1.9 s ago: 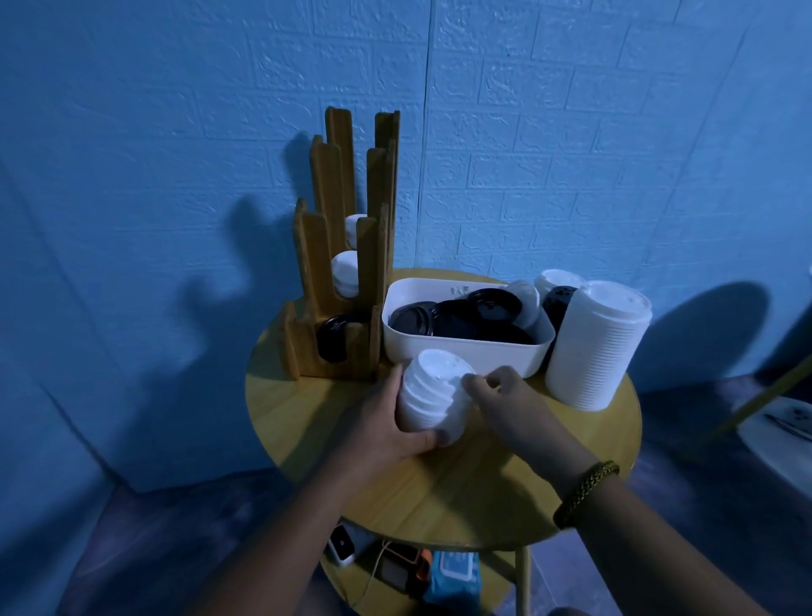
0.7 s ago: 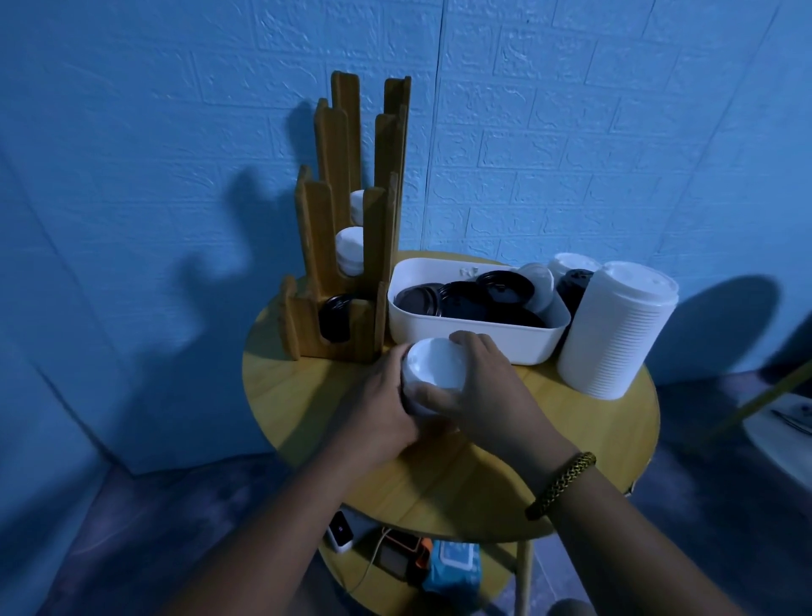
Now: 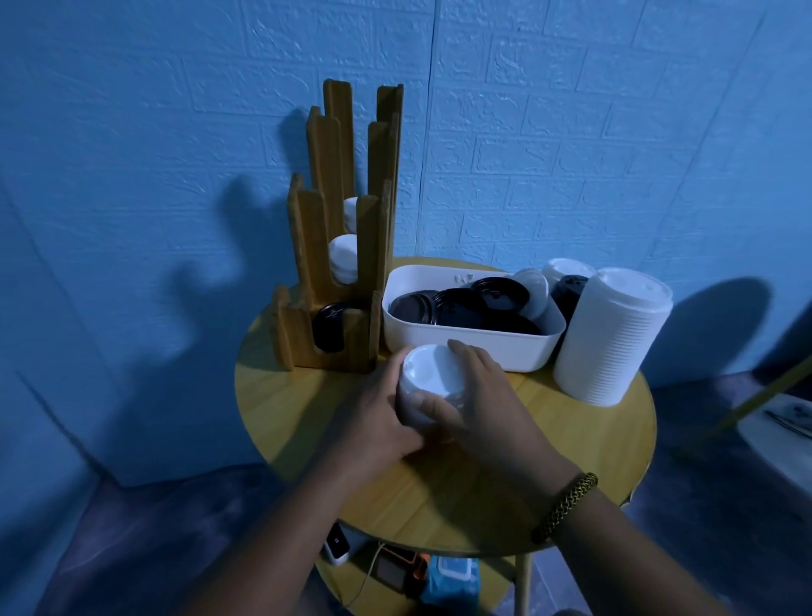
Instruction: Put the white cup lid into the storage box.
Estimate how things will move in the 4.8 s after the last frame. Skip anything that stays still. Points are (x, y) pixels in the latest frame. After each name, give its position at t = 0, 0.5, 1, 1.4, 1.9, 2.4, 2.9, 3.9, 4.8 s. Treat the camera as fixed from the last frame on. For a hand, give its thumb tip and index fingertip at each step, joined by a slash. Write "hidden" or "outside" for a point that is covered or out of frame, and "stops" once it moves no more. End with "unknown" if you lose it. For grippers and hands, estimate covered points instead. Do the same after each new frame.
white cup lid: (532, 292) (532, 292) (532, 292) (524, 271) (515, 273) (512, 271) (471, 343) (434, 369) (437, 370)
left hand: (430, 430)/(413, 341) (444, 414)/(398, 334) (448, 415)/(406, 334) (448, 415)/(408, 334) (447, 415)/(408, 333) (447, 416)/(409, 336) (442, 416)/(404, 338) (442, 418)/(402, 340) (432, 430)/(408, 340)
right hand: (412, 391)/(448, 335) (486, 297)/(498, 322) (493, 290)/(509, 310) (504, 292)/(517, 303) (509, 284)/(515, 300) (535, 305)/(547, 258) (453, 375)/(482, 337) (448, 359)/(444, 318) (424, 384)/(436, 341)

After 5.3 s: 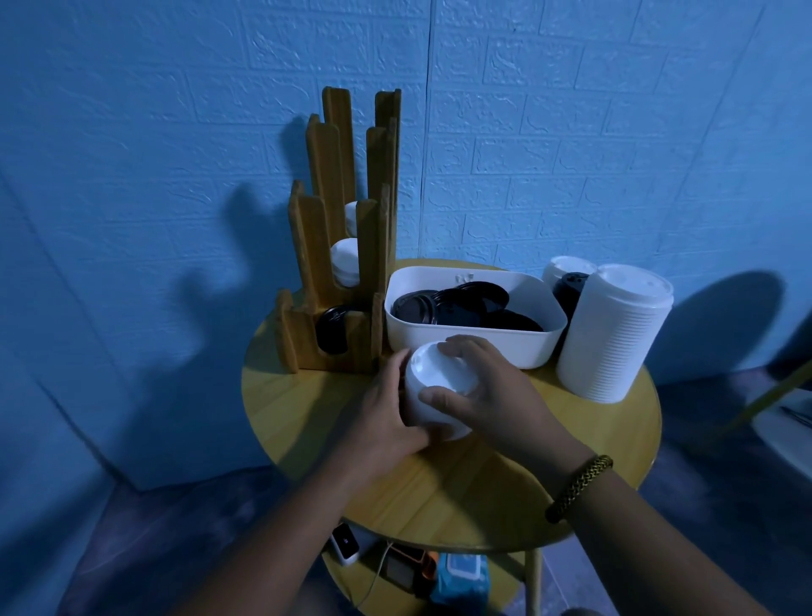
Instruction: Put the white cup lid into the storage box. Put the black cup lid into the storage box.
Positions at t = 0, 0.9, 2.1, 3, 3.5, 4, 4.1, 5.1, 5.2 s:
short stack of white cup lids: (436, 391) (443, 387) (390, 408) (292, 394) stops
black cup lid: hidden hidden hidden hidden hidden hidden hidden (466, 368) (461, 397)
left hand: (433, 430)/(410, 342) (451, 420)/(415, 345) (404, 461)/(367, 364) (451, 419)/(435, 343) (464, 340)/(465, 302) (468, 329)/(434, 311) (471, 329)/(432, 312) (470, 452)/(475, 387) (469, 464)/(476, 414)
right hand: (422, 391)/(439, 342) (431, 396)/(456, 335) (391, 437)/(413, 363) (466, 397)/(468, 353) (489, 376)/(496, 330) (487, 322)/(485, 305) (487, 324)/(484, 320) (521, 349)/(515, 315) (516, 343)/(509, 313)

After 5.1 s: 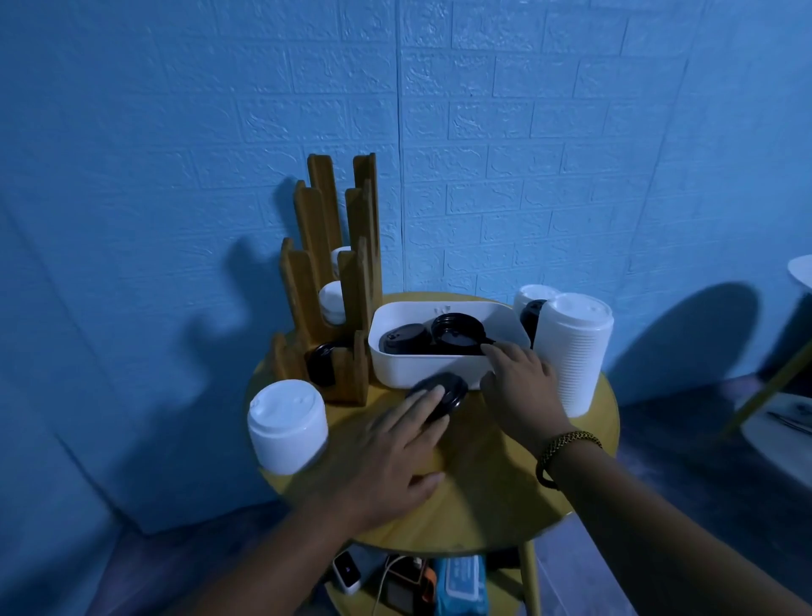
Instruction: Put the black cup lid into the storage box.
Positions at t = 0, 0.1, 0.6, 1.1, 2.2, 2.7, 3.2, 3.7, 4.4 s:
black cup lid: (439, 392) (436, 418) (431, 427) (422, 443) (423, 447) (418, 446) (407, 448) (411, 453) (418, 450)
black cup lid: hidden hidden hidden hidden (497, 473) (489, 471) (428, 441) stops
left hand: (445, 466)/(448, 409) (444, 477)/(451, 433) (443, 445)/(408, 372) (442, 467)/(407, 391) (443, 470)/(414, 403) (429, 474)/(405, 396) (431, 489)/(399, 386) (426, 478)/(417, 405) (430, 472)/(421, 405)
right hand: (489, 372)/(484, 342) (484, 367)/(478, 341) (464, 336)/(476, 338) (471, 335)/(475, 336) (516, 497)/(494, 432) (479, 498)/(487, 416) (420, 472)/(420, 408) (434, 468)/(429, 413) (432, 461)/(429, 420)

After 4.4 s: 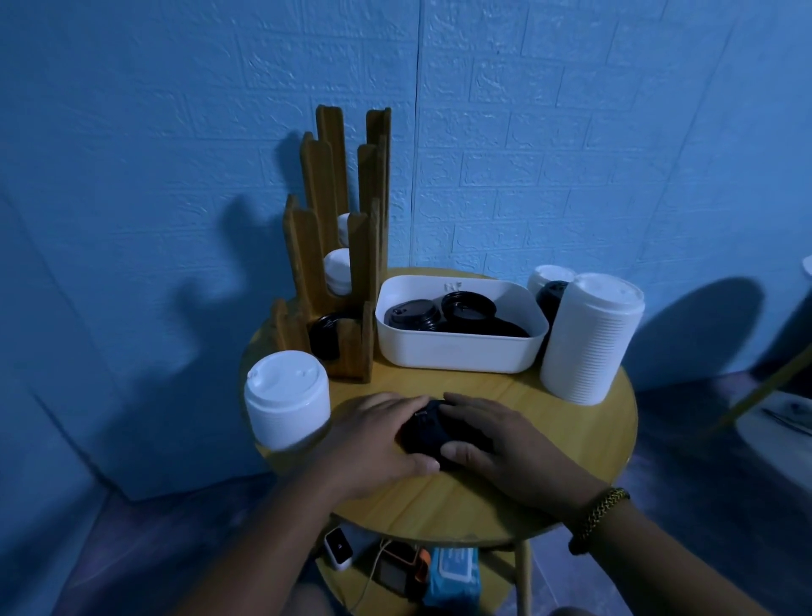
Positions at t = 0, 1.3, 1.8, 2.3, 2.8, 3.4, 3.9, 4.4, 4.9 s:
small bunch of black cup lids: (468, 307) (480, 299) (446, 407) (449, 405) (508, 408) (476, 393) (446, 418) stops
left hand: (441, 457)/(431, 386) (445, 440)/(418, 373) (448, 453)/(428, 381) (445, 450)/(426, 379) (446, 448)/(424, 377) (443, 454)/(416, 366) (441, 455)/(420, 367) (440, 443)/(424, 373) (444, 450)/(428, 377)
right hand: (444, 446)/(439, 402) (498, 314)/(493, 302) (488, 394)/(468, 389) (438, 431)/(464, 384) (496, 421)/(525, 378) (467, 415)/(471, 362) (449, 443)/(421, 394) (437, 432)/(434, 373) (444, 440)/(439, 377)

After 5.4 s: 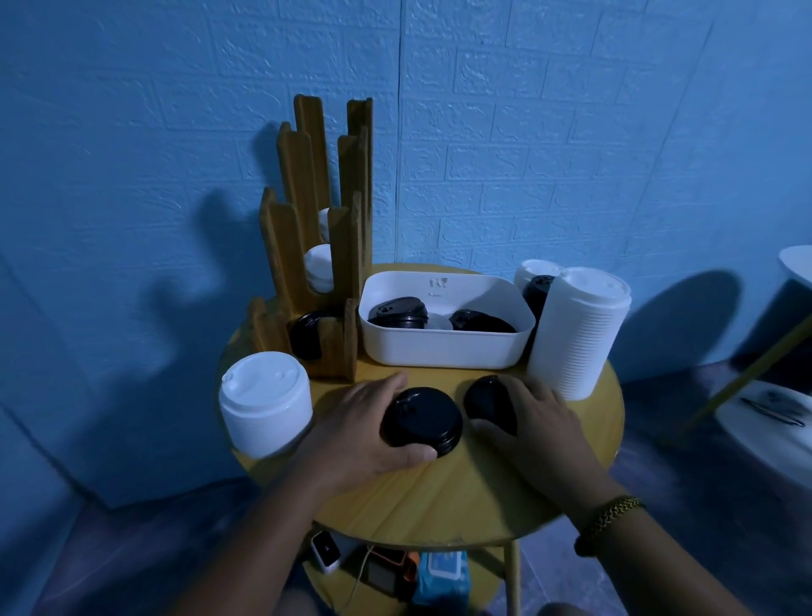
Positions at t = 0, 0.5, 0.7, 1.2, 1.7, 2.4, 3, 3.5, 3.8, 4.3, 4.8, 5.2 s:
black cup lid: (422, 424) (413, 421) (412, 423) (411, 423) (413, 422) (415, 418) (417, 414) (411, 408) (413, 416) (415, 429) stops
black cup lid: (492, 403) (430, 412) (425, 412) (417, 412) (420, 414) (421, 405) (418, 405) (411, 401) (414, 410) hidden hidden hidden
black cup lid: (397, 311) (397, 311) (397, 311) (397, 311) (397, 311) (397, 311) (397, 311) (393, 305) (430, 340) (421, 408) (421, 414) (419, 415)
left hand: (436, 450)/(409, 366) (429, 454)/(399, 359) (427, 456)/(400, 360) (426, 457)/(400, 361) (429, 447)/(411, 369) (426, 453)/(398, 356) (424, 435)/(411, 371) (425, 429)/(400, 362) (429, 446)/(398, 362) (431, 462)/(402, 361) (428, 464)/(404, 360) (427, 444)/(417, 371)
right hand: (473, 417)/(495, 372) (429, 443)/(422, 378) (420, 436)/(415, 381) (409, 436)/(405, 387) (426, 438)/(403, 383) (423, 427)/(425, 373) (422, 363)/(418, 346) (415, 318)/(405, 317) (471, 337)/(462, 316) (435, 434)/(435, 385) (414, 438)/(423, 381) (427, 427)/(427, 388)

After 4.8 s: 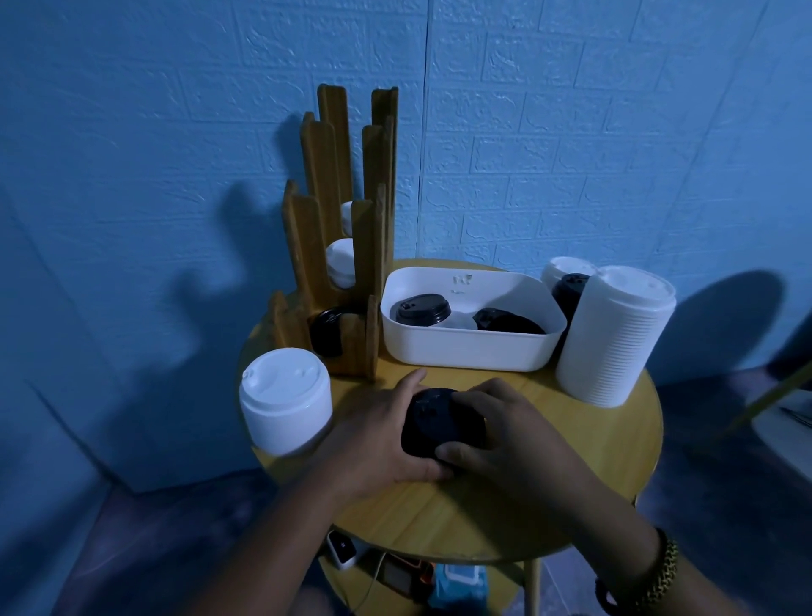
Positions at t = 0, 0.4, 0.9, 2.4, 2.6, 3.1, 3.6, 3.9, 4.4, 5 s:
black cup lid: (439, 432) (439, 429) (430, 408) (438, 417) (441, 418) (437, 418) (445, 422) (446, 418) (442, 414) (429, 399)
black cup lid: (445, 418) (443, 418) (431, 402) hidden hidden hidden hidden hidden hidden hidden
black cup lid: (420, 309) (420, 309) (420, 309) (460, 400) (450, 402) (443, 405) (451, 409) (450, 407) (445, 404) (430, 389)
left hand: (452, 470)/(427, 360) (451, 450)/(441, 372) (440, 418)/(421, 361) (447, 441)/(415, 351) (446, 445)/(413, 351) (444, 443)/(421, 355) (451, 454)/(427, 359) (454, 444)/(430, 362) (445, 419)/(429, 361) (429, 405)/(416, 352)
right hand: (438, 443)/(447, 382) (453, 433)/(451, 391) (442, 372)/(434, 349) (463, 434)/(474, 370) (452, 434)/(459, 377) (436, 425)/(451, 376) (444, 439)/(458, 380) (467, 416)/(459, 381) (462, 417)/(456, 377) (460, 374)/(452, 351)

